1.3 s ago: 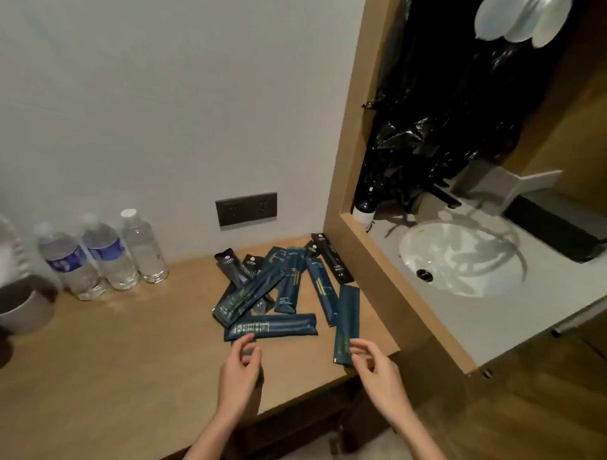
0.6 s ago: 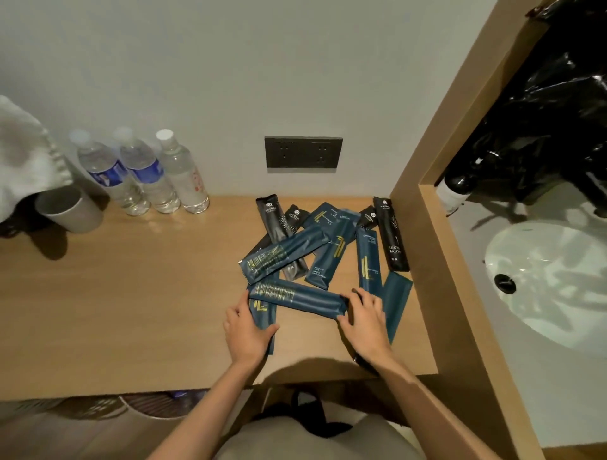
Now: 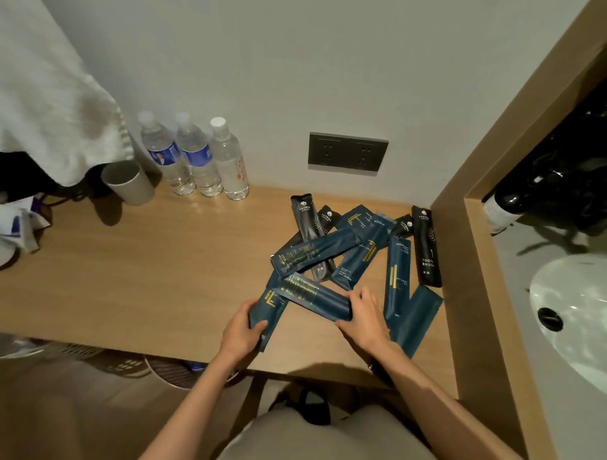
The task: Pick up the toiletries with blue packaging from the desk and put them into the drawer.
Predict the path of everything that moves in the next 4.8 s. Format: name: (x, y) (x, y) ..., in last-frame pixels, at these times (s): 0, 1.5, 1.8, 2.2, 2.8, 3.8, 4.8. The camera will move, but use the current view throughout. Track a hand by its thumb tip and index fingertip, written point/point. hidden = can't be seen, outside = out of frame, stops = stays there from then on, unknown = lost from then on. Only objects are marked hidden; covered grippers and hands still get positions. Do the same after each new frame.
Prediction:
blue toiletry packet: (268, 308) (323, 254) (329, 262) (325, 264) (330, 281) (344, 305) outside
blue toiletry packet: (315, 297) (313, 264) (322, 275) (321, 274) (327, 294) (341, 328) outside
blue toiletry packet: (413, 327) (413, 327) (413, 327) (413, 327) (406, 332) (435, 350) outside
left hand: (267, 320)/(257, 299) (317, 271)/(318, 266) (322, 278)/(320, 279) (313, 278)/(314, 283) (318, 297)/(317, 305) (325, 327)/(327, 336) outside
right hand: (336, 319)/(342, 295) (360, 305)/(343, 278) (344, 320)/(337, 318) (393, 322)/(385, 319) (387, 330)/(412, 304) (410, 342)/(436, 306) outside

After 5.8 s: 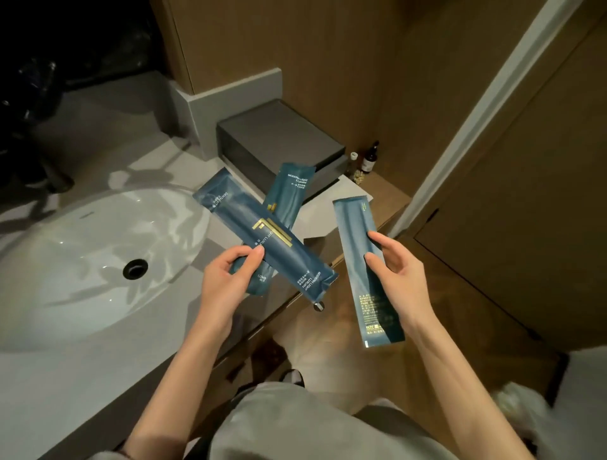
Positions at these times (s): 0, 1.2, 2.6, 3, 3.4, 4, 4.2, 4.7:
blue toiletry packet: (280, 223) (261, 138) (261, 147) stops
blue toiletry packet: (266, 235) (280, 135) (267, 229) (283, 213) stops
blue toiletry packet: (367, 270) (302, 134) stops
gray box drawer: (325, 176) (325, 176) (316, 182) (315, 182) (321, 184) (339, 193) (345, 198) (352, 203)
left hand: (261, 247)/(263, 254) (267, 150)/(269, 158) (247, 234)/(248, 239) (259, 204)/(248, 197) (293, 174)/(288, 165) (292, 175)/(290, 171) stops
right hand: (368, 249)/(370, 229) (301, 128)/(292, 123) (321, 181)/(308, 170) (321, 182)/(308, 171) (323, 187)/(314, 178) (354, 213)/(345, 205) (366, 224)/(356, 216) (379, 233)/(369, 225)

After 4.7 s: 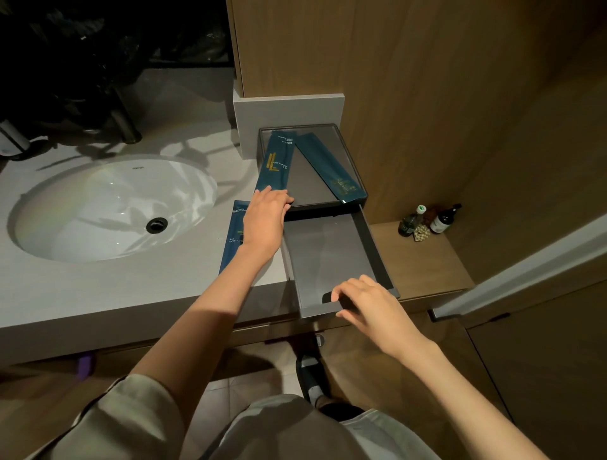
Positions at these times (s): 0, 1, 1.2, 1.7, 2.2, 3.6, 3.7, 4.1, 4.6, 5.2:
blue toiletry packet: (275, 166) (273, 165) (276, 165) (277, 164) (285, 155) (317, 236) (328, 251) (331, 265) (305, 264) (305, 264)
blue toiletry packet: (234, 239) (238, 243) (239, 240) (237, 237) (239, 203) (256, 201) (241, 206) (251, 231) (256, 234) (258, 233)
left hand: (285, 203)/(290, 201) (251, 258)/(218, 238) (252, 264)/(220, 243) (237, 263)/(223, 263) (248, 217)/(256, 205) (269, 227)/(274, 231) (264, 235)/(263, 233) (292, 262)/(274, 249) (295, 263)/(279, 252) (296, 262)/(281, 250)
right hand: (336, 309)/(330, 295) (267, 204)/(262, 181) (262, 204)/(256, 174) (280, 185)/(268, 166) (316, 200)/(296, 171) (326, 226)/(317, 222) (333, 237)/(325, 234) (340, 252)/(329, 249) (313, 251)/(311, 239) (311, 294)/(299, 244)

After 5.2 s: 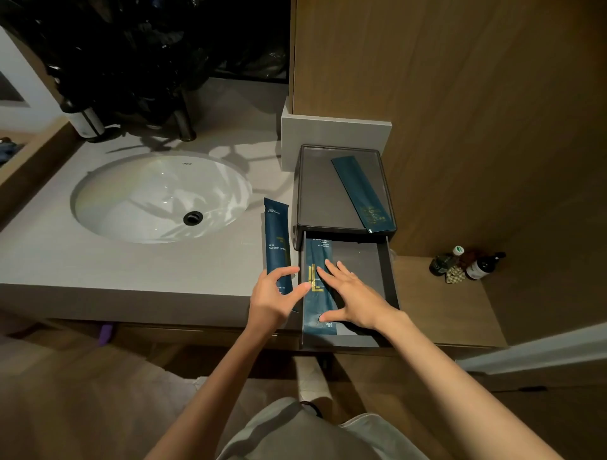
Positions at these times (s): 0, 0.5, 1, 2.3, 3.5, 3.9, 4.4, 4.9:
blue toiletry packet: (278, 247) (285, 234) (321, 258) (335, 285) stops
blue toiletry packet: (362, 193) (362, 193) (362, 193) (362, 193) (362, 193) (360, 191) (365, 174) (365, 207)
left hand: (309, 283)/(298, 267) (284, 267)/(281, 253) (314, 262)/(311, 225) (325, 295)/(315, 261) (318, 243)/(314, 211) (319, 243)/(321, 218) (329, 219)/(319, 180) (353, 214)/(362, 200)
right hand: (318, 318)/(318, 264) (337, 244)/(330, 218) (339, 252)/(334, 245) (350, 268)/(347, 269) (358, 236)/(356, 207) (367, 233)/(362, 207) (413, 178)/(403, 164) (427, 151)/(415, 165)

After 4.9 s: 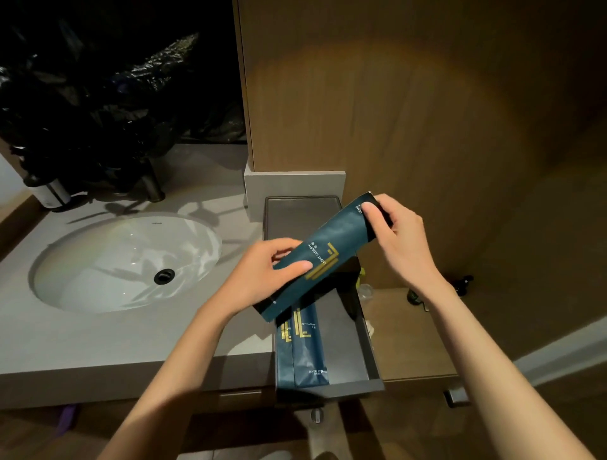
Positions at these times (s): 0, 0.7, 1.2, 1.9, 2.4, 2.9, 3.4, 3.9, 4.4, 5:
blue toiletry packet: (321, 256) (322, 295) (358, 349) (317, 332) (316, 332) (315, 333) (320, 332) (319, 331) stops
left hand: (309, 264)/(316, 250) (311, 283)/(317, 258) (295, 320)/(296, 298) (309, 342)/(303, 310) (314, 349)/(307, 304) (309, 345)/(305, 303) (313, 346)/(306, 302) (316, 348)/(305, 304) (312, 354)/(305, 311) (312, 353)/(305, 315)
right hand: (365, 203)/(358, 216) (327, 290)/(330, 292) (353, 335)/(355, 342) (331, 323)/(329, 323) (319, 329)/(335, 311) (313, 337)/(324, 319) (333, 331)/(333, 299) (332, 329)/(328, 298) (325, 327)/(323, 299) (321, 329)/(311, 301)

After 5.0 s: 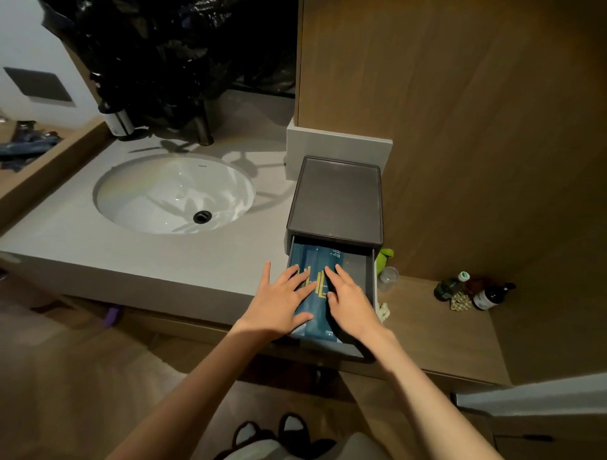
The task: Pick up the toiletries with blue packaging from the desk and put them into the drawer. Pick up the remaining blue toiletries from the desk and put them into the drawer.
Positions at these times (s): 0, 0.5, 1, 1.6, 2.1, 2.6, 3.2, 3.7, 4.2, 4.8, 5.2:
blue toiletry packet: hidden (10, 149) (10, 149) (10, 149) (10, 149) (12, 147) (42, 158) (16, 146) outside outside outside
blue toiletry packet: hidden hidden (51, 170) (51, 170) (51, 170) (52, 167) (86, 184) (85, 185) (24, 156) outside outside
left hand: (315, 309)/(317, 274) (170, 317)/(174, 298) outside outside outside outside (2, 154)/(8, 146) outside outside outside outside
right hand: (330, 291)/(326, 263) (240, 295)/(232, 272) (15, 365)/(16, 343) outside outside (5, 162)/(24, 156) (44, 178)/(71, 167) (49, 175)/(59, 180) outside outside/(9, 144) (42, 154)/(69, 155)

